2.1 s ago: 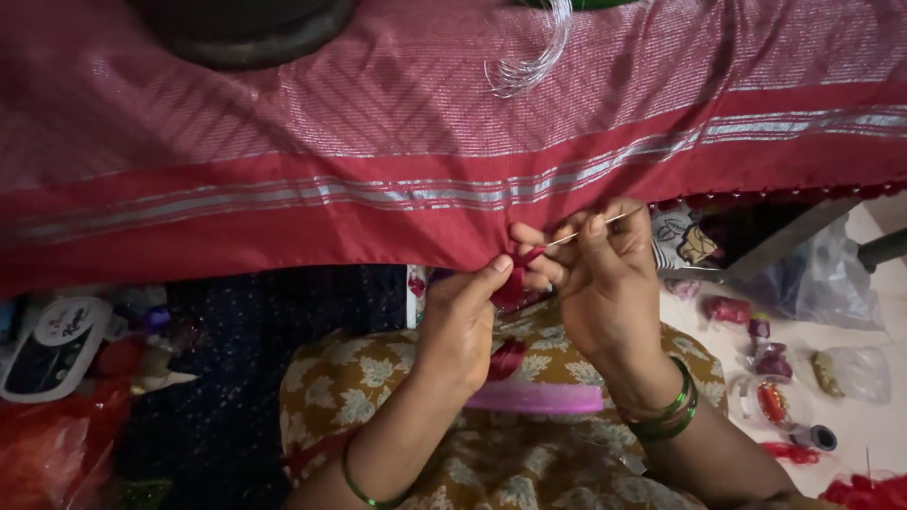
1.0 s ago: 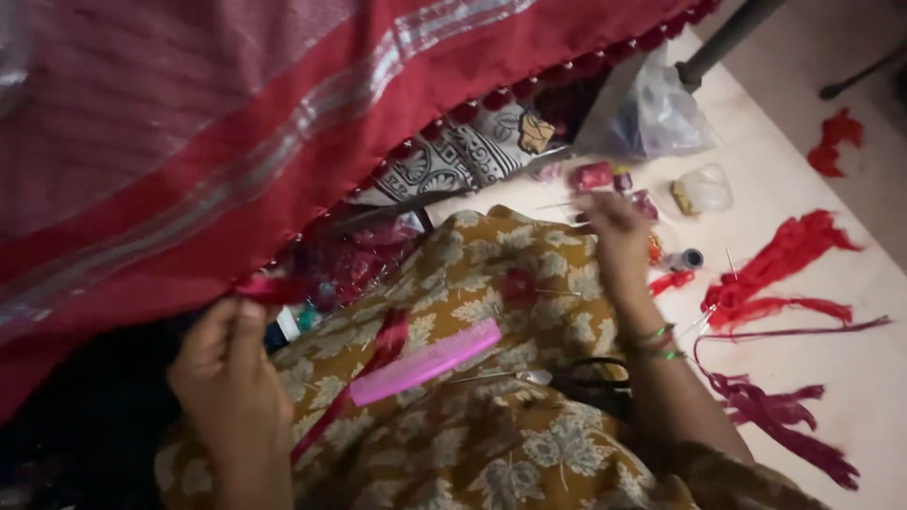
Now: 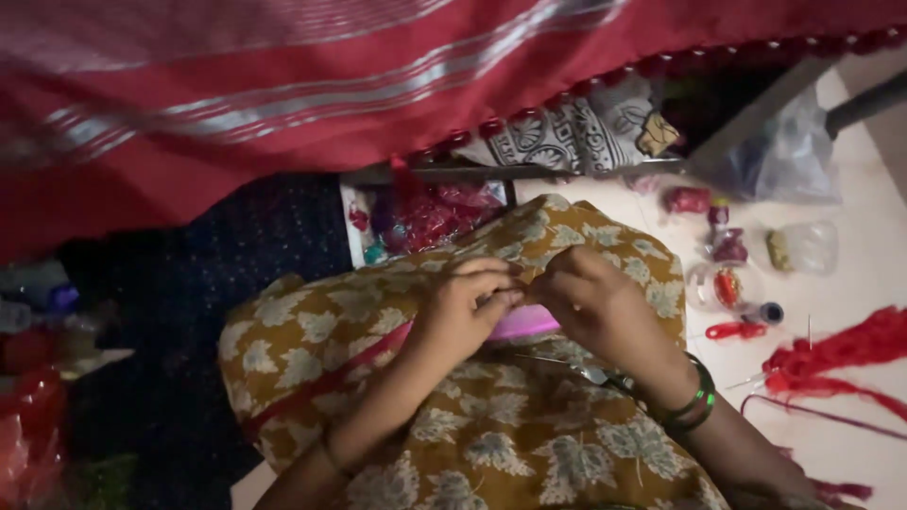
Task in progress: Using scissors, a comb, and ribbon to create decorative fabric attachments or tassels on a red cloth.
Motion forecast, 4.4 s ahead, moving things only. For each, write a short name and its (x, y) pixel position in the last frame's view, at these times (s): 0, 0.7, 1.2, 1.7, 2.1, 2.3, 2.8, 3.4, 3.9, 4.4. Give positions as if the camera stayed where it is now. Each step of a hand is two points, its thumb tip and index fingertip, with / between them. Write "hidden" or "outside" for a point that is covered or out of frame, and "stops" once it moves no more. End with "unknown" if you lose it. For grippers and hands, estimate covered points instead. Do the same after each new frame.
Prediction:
red cloth with silver stripes: (340, 64) (340, 64) (340, 64) (327, 45) (340, 40) (348, 35) (307, 33) (302, 36) (352, 32) (358, 44)
thin metal hook needle: (536, 288) (513, 278) hidden hidden hidden hidden hidden hidden hidden (565, 174)
short crimson thread tuft: (404, 177) (404, 177) (404, 177) (437, 190) (450, 191) (466, 212) (454, 242) hidden hidden hidden
short crimson thread tuft: (587, 304) (530, 314) (556, 314) (556, 319) (523, 285) (532, 256) (534, 186) (513, 224) (507, 216) (501, 207)
left hand: (511, 296)/(510, 284) (493, 308)/(512, 307) (404, 210)/(394, 183) (422, 190)/(422, 164) (453, 147)/(446, 123) (458, 186)/(471, 182) (462, 217)/(480, 220) (462, 230)/(470, 241) (474, 234)/(453, 249) (489, 236)/(481, 246)
right hand: (543, 304)/(536, 292) (525, 279)/(521, 274) (539, 282)/(531, 279) (548, 279)/(541, 277) (531, 256)/(532, 256) (519, 225)/(511, 220) (511, 202)/(495, 203) (525, 208)/(505, 209) (486, 225)/(478, 197) (545, 160)/(562, 156)

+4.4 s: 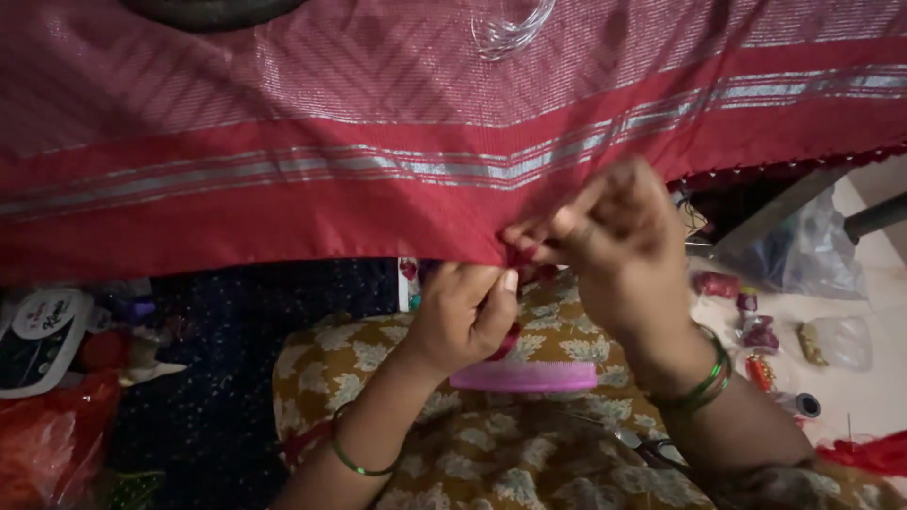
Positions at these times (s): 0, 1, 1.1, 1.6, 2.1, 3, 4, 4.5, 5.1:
red cloth with silver stripes: (439, 130) (482, 130) (504, 123) (451, 134) (424, 114) (447, 116) (424, 107) (434, 116) (416, 123)
thin metal hook needle: (581, 229) (776, 357) (789, 373) (724, 308) hidden hidden hidden hidden hidden
short crimson thread tuft: hidden (467, 252) (473, 241) (473, 248) (486, 245) (520, 270) (505, 270) (518, 273) (499, 259)
short crimson thread tuft: (524, 255) (447, 265) (446, 251) hidden hidden hidden hidden hidden hidden
silver thread strand: hidden hidden hidden hidden hidden hidden (521, 313) (479, 292) (496, 296)
left hand: (513, 279)/(505, 288) (430, 255)/(441, 245) (424, 250)/(433, 243) (436, 222)/(427, 204) (493, 261)/(490, 258) (521, 249)/(527, 248) (501, 238)/(515, 241) (507, 241)/(521, 242) (499, 239)/(516, 241)
right hand: (565, 217)/(579, 215) (795, 359)/(785, 360) (813, 373)/(805, 371) (713, 305)/(718, 298) (506, 225)/(494, 236) (590, 243)/(590, 245) (570, 326)/(570, 323) (618, 299)/(608, 296) (511, 316)/(510, 269)

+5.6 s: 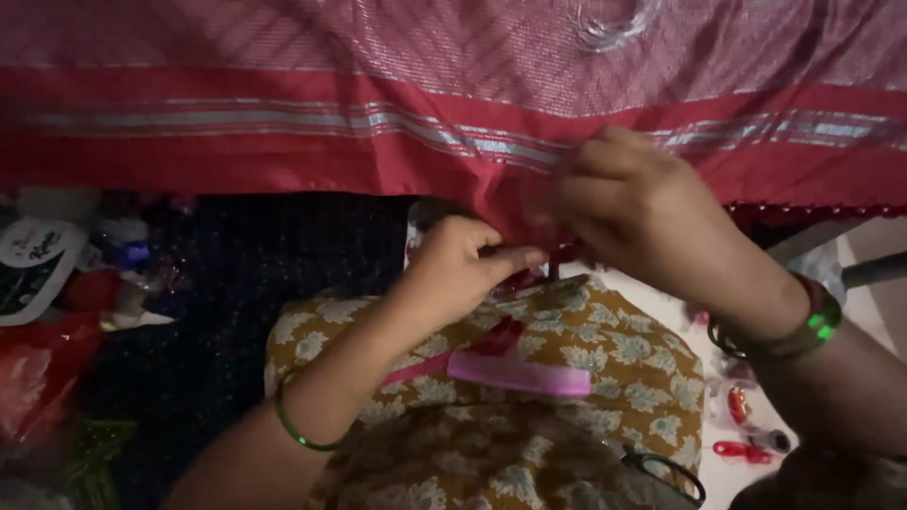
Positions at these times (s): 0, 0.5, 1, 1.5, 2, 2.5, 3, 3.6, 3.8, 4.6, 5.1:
silver thread strand: hidden hidden hidden hidden hidden (499, 304) (514, 276) (530, 246) (534, 249) (535, 261) (528, 260)
left hand: (542, 258)/(531, 265) (505, 231)/(509, 223) (521, 246)/(518, 240) (515, 253)/(510, 245) (509, 251)/(507, 242) (520, 254)/(515, 243) (524, 258)/(522, 248) (520, 255)/(503, 248) (522, 253)/(509, 250) (525, 269)/(523, 254) (513, 267)/(509, 262)
right hand: (570, 217)/(561, 209) (500, 223)/(486, 194) (544, 213)/(546, 198) (564, 257)/(536, 242) (525, 236)/(530, 225) (569, 281)/(545, 249) (553, 227)/(548, 204) (540, 248)/(531, 248) (543, 248)/(537, 247) (553, 276)/(546, 261) (540, 265)/(530, 201)

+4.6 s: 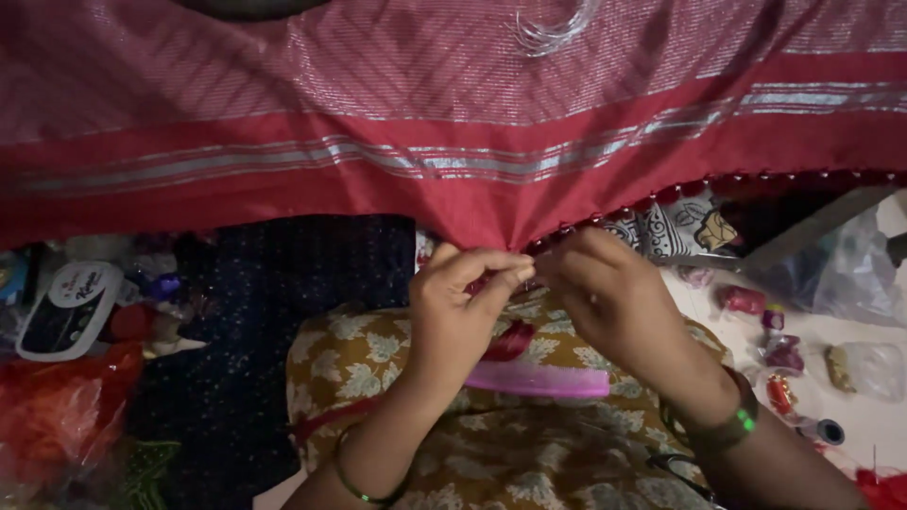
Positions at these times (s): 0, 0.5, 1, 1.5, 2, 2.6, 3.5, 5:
silver thread strand: (533, 265) (526, 264) (518, 264) (527, 265) (528, 253) (514, 241) (524, 241) (529, 254)
left hand: (524, 274)/(521, 259) (511, 272)/(507, 268) (510, 267)/(507, 262) (525, 297)/(518, 286) (487, 258)/(522, 217) (495, 235)/(485, 241) (499, 262)/(500, 257) (495, 245)/(487, 253)
right hand: (553, 279)/(543, 265) (537, 270)/(519, 208) (541, 267)/(533, 249) (545, 235)/(545, 225) (546, 273)/(545, 258) (567, 273)/(530, 251) (522, 261)/(522, 218) (570, 250)/(582, 249)

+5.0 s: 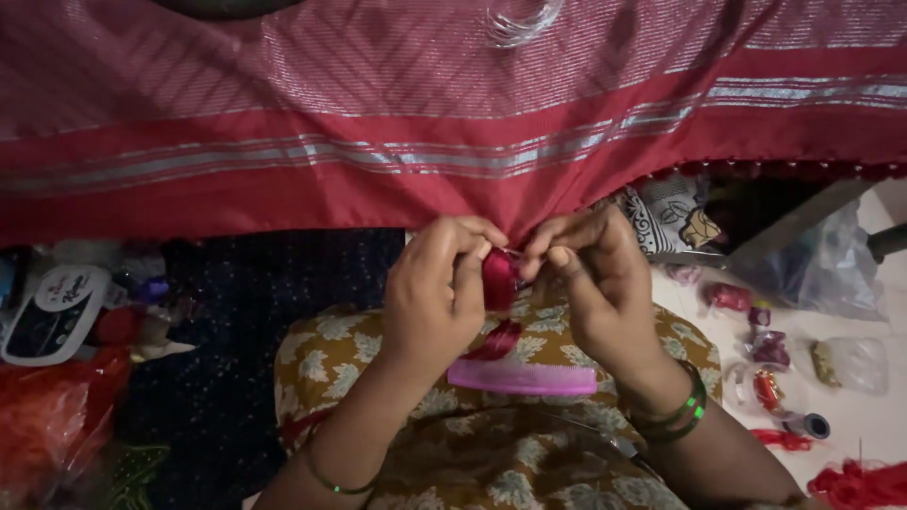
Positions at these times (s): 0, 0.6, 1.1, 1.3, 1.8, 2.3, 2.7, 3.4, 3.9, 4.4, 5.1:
red cloth with silver stripes: (446, 113) (447, 113) (413, 107) (400, 110) (436, 105) (438, 110) (440, 109) (435, 111) (435, 109) (440, 102) (441, 98)
black-handled scissors: (624, 448) (624, 448) (642, 411) (648, 401) (658, 382) (577, 329) (582, 320) (598, 282) (511, 263) (550, 280) (645, 423)
short crimson thread tuft: (497, 279) (494, 250) (453, 211) (445, 218) (476, 215) (477, 228) (485, 231) (475, 230) (476, 230) (479, 226) (484, 220)
silver thread strand: (513, 252) (500, 242) (488, 234) (484, 231) (472, 223) (471, 232) (475, 237) hidden hidden hidden hidden
left hand: (479, 243)/(471, 251) (504, 268)/(500, 267) (447, 220)/(441, 220) (442, 227)/(434, 230) (466, 229)/(457, 228) (455, 241)/(446, 246) (460, 243)/(452, 248) (474, 239)/(488, 236) (476, 245)/(491, 248) (481, 250)/(481, 235) (474, 193)/(491, 217)
right hand: (554, 247)/(566, 246) (540, 339)/(532, 324) unknown

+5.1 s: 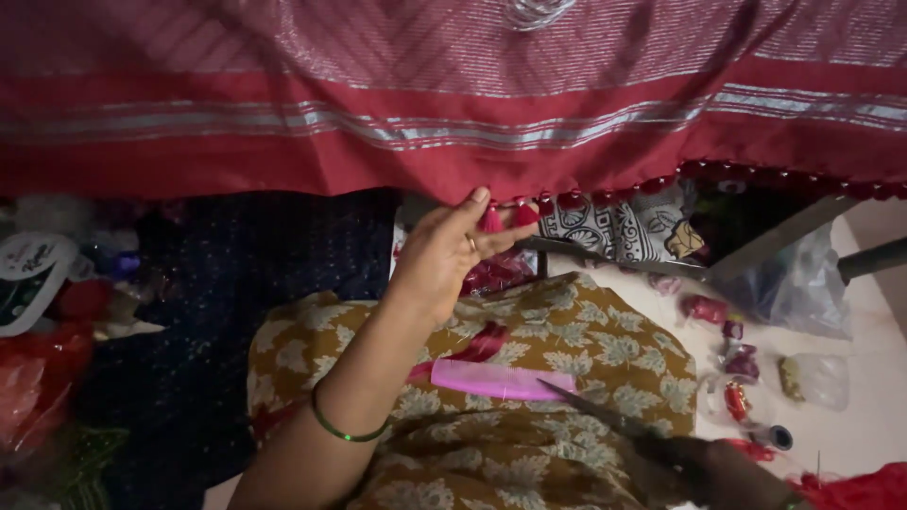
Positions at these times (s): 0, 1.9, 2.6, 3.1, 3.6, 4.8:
red cloth with silver stripes: (453, 93) (564, 74) (522, 96) (518, 90) (513, 100) hidden
black-handled scissors: (632, 428) (620, 386) (598, 478) (584, 487) (581, 482) (617, 464)
pink comb: (503, 381) (503, 381) (503, 381) (503, 381) (503, 381) (482, 396)
short crimson thread tuft: (490, 220) hidden (601, 218) (628, 205) (632, 213) hidden
left hand: (482, 192)/(497, 217) outside (585, 182)/(601, 195) (618, 189)/(624, 196) (643, 188)/(647, 198) (314, 416)/(314, 403)

